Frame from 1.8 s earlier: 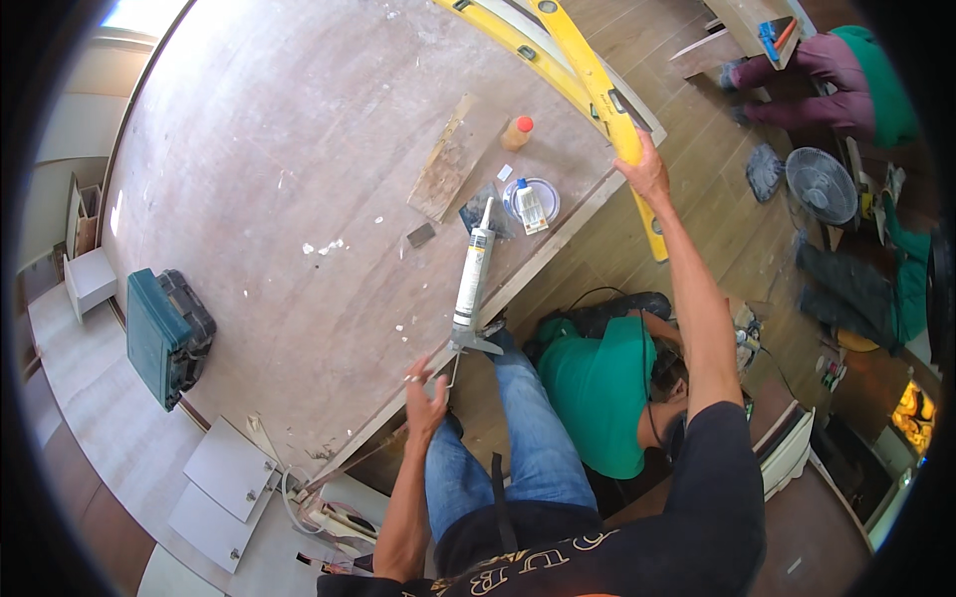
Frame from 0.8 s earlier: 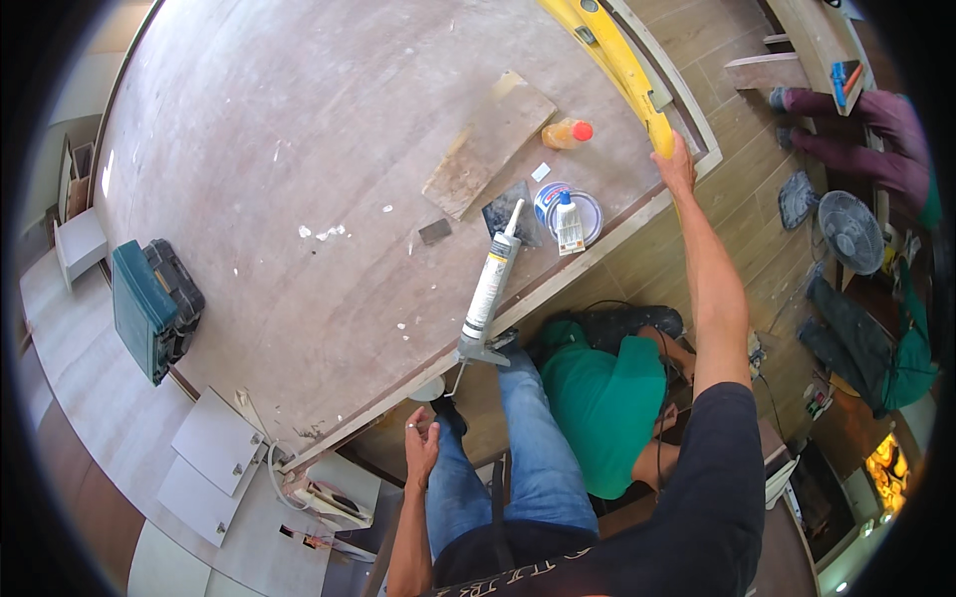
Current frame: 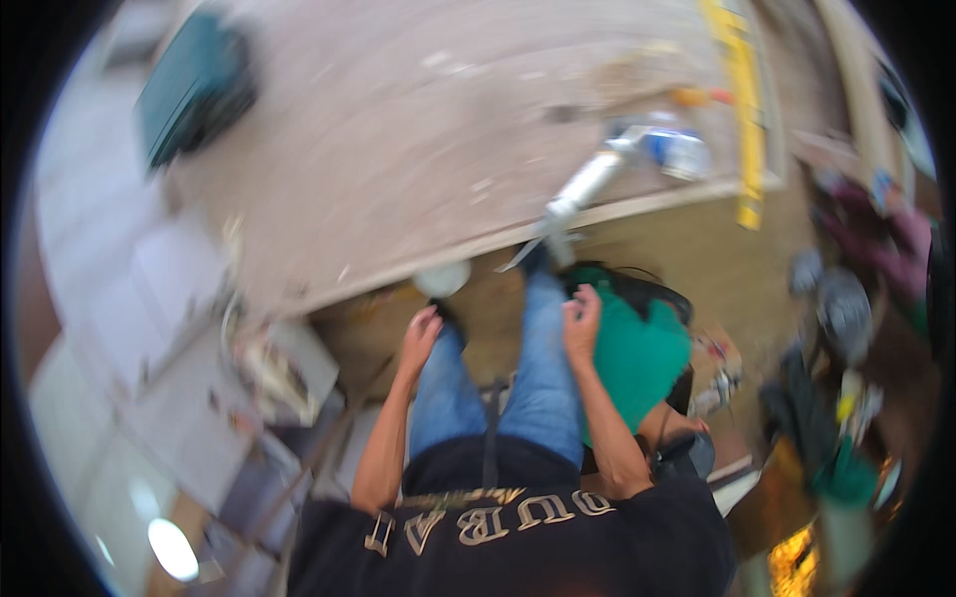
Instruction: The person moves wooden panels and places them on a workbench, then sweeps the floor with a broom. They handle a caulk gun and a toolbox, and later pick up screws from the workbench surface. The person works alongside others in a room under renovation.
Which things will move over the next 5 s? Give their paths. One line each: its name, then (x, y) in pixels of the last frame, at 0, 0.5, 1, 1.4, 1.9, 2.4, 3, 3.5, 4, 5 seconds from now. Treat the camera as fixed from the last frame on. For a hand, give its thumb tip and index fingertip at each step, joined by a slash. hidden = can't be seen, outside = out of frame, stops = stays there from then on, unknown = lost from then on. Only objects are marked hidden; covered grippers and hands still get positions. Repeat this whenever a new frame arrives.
wooden-handled broom: hidden (332, 339) (330, 310) (322, 361) (340, 369) (344, 372) (350, 367) stops
left hand: (436, 319)/(435, 309) (310, 338)/(301, 332) (277, 295)/(279, 292) (284, 387)/(286, 382) (309, 408)/(314, 406) (319, 408)/(327, 407) (282, 287)/(281, 284) (291, 284)/(288, 281) (265, 264)/(264, 263) (256, 271)/(263, 273)
right hand: (570, 305)/(585, 289) (540, 380)/(554, 365) (477, 394)/(487, 379) (497, 400)/(507, 385) (517, 338)/(524, 320) (377, 278)/(378, 262) (328, 271)/(327, 264) (313, 273)/(315, 270) (279, 244)/(276, 239) (242, 265)/(245, 258)

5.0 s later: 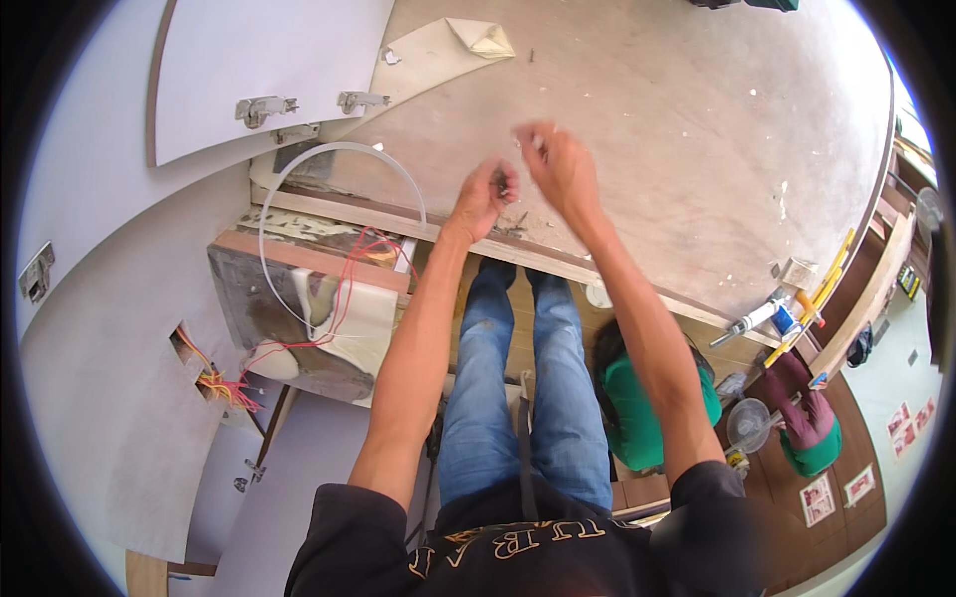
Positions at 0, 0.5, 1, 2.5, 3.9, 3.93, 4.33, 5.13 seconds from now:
handful of screws: (500, 182) (468, 215) (485, 233) hidden hidden hidden hidden hidden
left hand: (490, 155)/(507, 172) (459, 172)/(462, 204) (465, 205)/(485, 230) (472, 233)/(485, 256) (462, 246)/(476, 263) (462, 246)/(476, 263) (468, 251)/(483, 268) (479, 244)/(490, 266)
right hand: (523, 143)/(528, 136) (533, 93)/(545, 85) (556, 225)/(560, 218) (526, 200)/(526, 190) (507, 191)/(505, 182) (507, 190)/(506, 181) (478, 210)/(479, 201) (513, 205)/(514, 194)

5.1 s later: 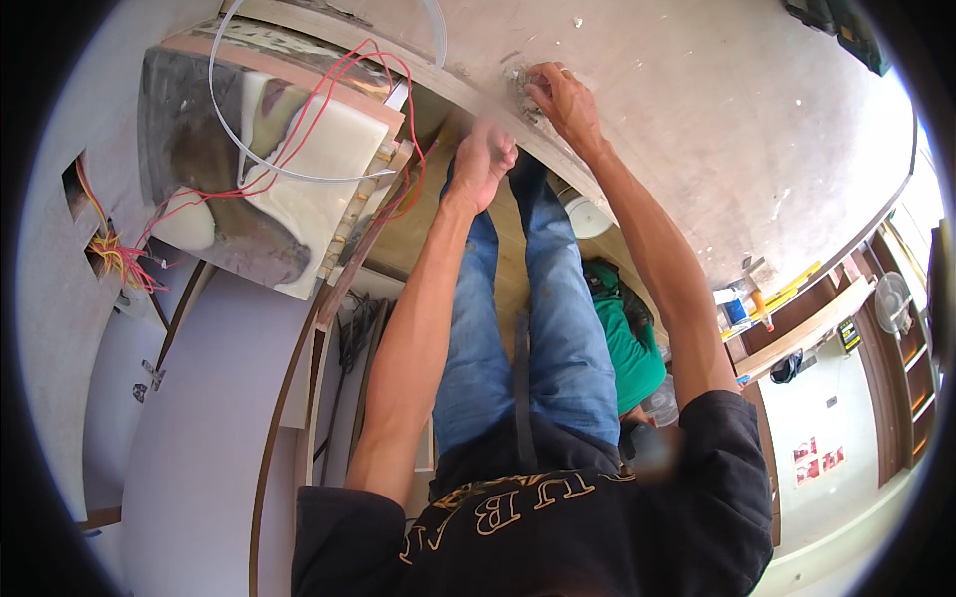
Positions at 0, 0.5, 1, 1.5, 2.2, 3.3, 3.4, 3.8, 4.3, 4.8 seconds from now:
left hand: (487, 115)/(493, 145) (480, 118)/(489, 146) (476, 121)/(487, 151) (483, 125)/(490, 154) (497, 127)/(502, 156) (489, 126)/(495, 154) (491, 125)/(496, 154) (501, 119)/(505, 150) (510, 117)/(513, 147) (519, 109)/(530, 135)
right hand: (534, 87)/(538, 77) (557, 93)/(551, 92) (537, 107)/(542, 104) (552, 116)/(560, 105) (584, 110)/(581, 114) (552, 126)/(554, 114) (555, 125)/(559, 115) (572, 127)/(575, 121) (578, 96)/(587, 90) (577, 100)/(587, 100)

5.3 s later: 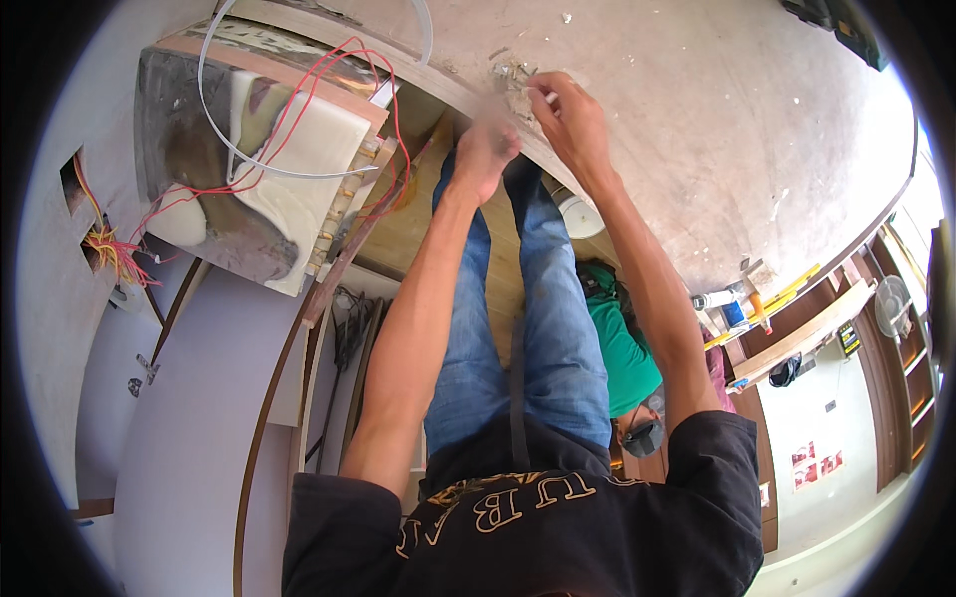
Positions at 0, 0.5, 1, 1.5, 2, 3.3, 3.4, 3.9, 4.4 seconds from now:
left hand: (488, 108)/(503, 129) (479, 122)/(487, 151) unknown
right hand: (534, 102)/(530, 91) (524, 86)/(516, 81) (559, 85)/(564, 73) (574, 71)/(561, 71) (536, 81)/(529, 69) (534, 92)/(538, 83) (535, 91)/(539, 82) (557, 88)/(555, 84) (534, 88)/(538, 80)

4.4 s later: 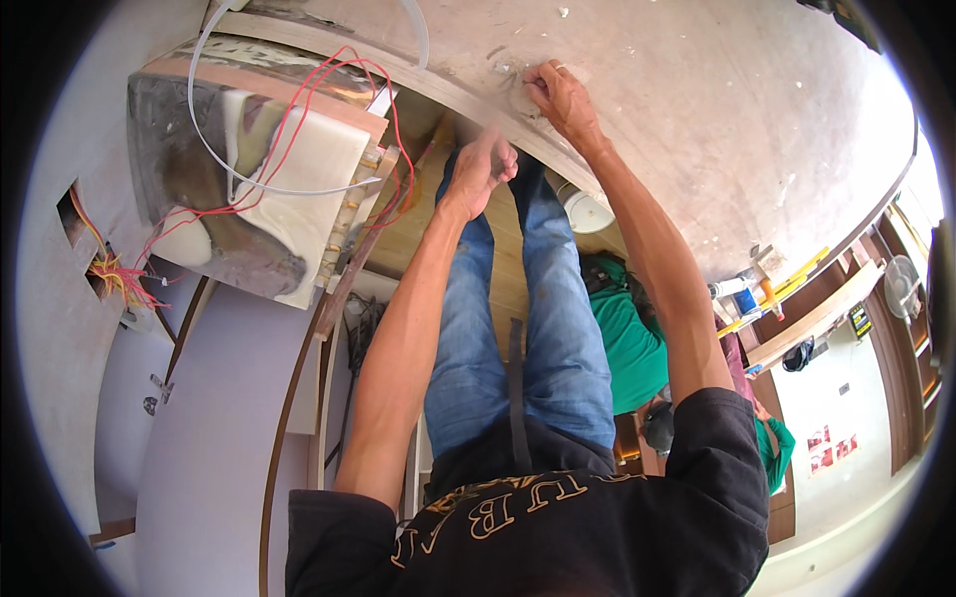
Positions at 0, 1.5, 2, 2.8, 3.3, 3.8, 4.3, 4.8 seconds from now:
handful of screws: hidden (508, 153) (494, 164) stops
left hand: (494, 124)/(498, 156) (496, 121)/(511, 141) (485, 128)/(495, 155) (491, 131)/(499, 160) (489, 128)/(497, 156) stops
right hand: (531, 85)/(535, 77) (557, 126)/(553, 113) (550, 115)/(540, 105) (542, 86)/(537, 78) (537, 66)/(531, 62) (516, 90)/(521, 81) (510, 95)/(506, 85) (558, 76)/(549, 81)

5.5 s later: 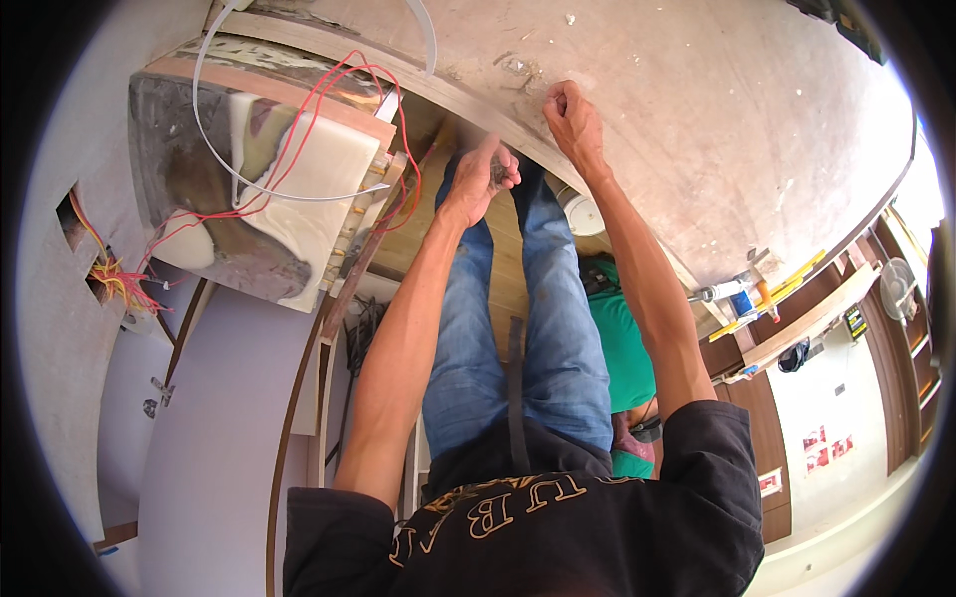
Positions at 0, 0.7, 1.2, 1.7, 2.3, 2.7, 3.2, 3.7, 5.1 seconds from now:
left hand: (495, 134)/(502, 163) (496, 134)/(502, 163) (503, 135)/(508, 164) (503, 138)/(508, 167) (492, 121)/(507, 139) (486, 135)/(493, 163) (494, 137)/(499, 166) (497, 138)/(502, 167) (496, 152)/(501, 181)
right hand: (546, 104)/(553, 102) (545, 107)/(549, 101) (543, 103)/(554, 101) (564, 99)/(555, 100) (534, 127)/(537, 116) (538, 92)/(542, 84) (547, 87)/(546, 79) (597, 80)/(590, 74) (566, 95)/(566, 97)

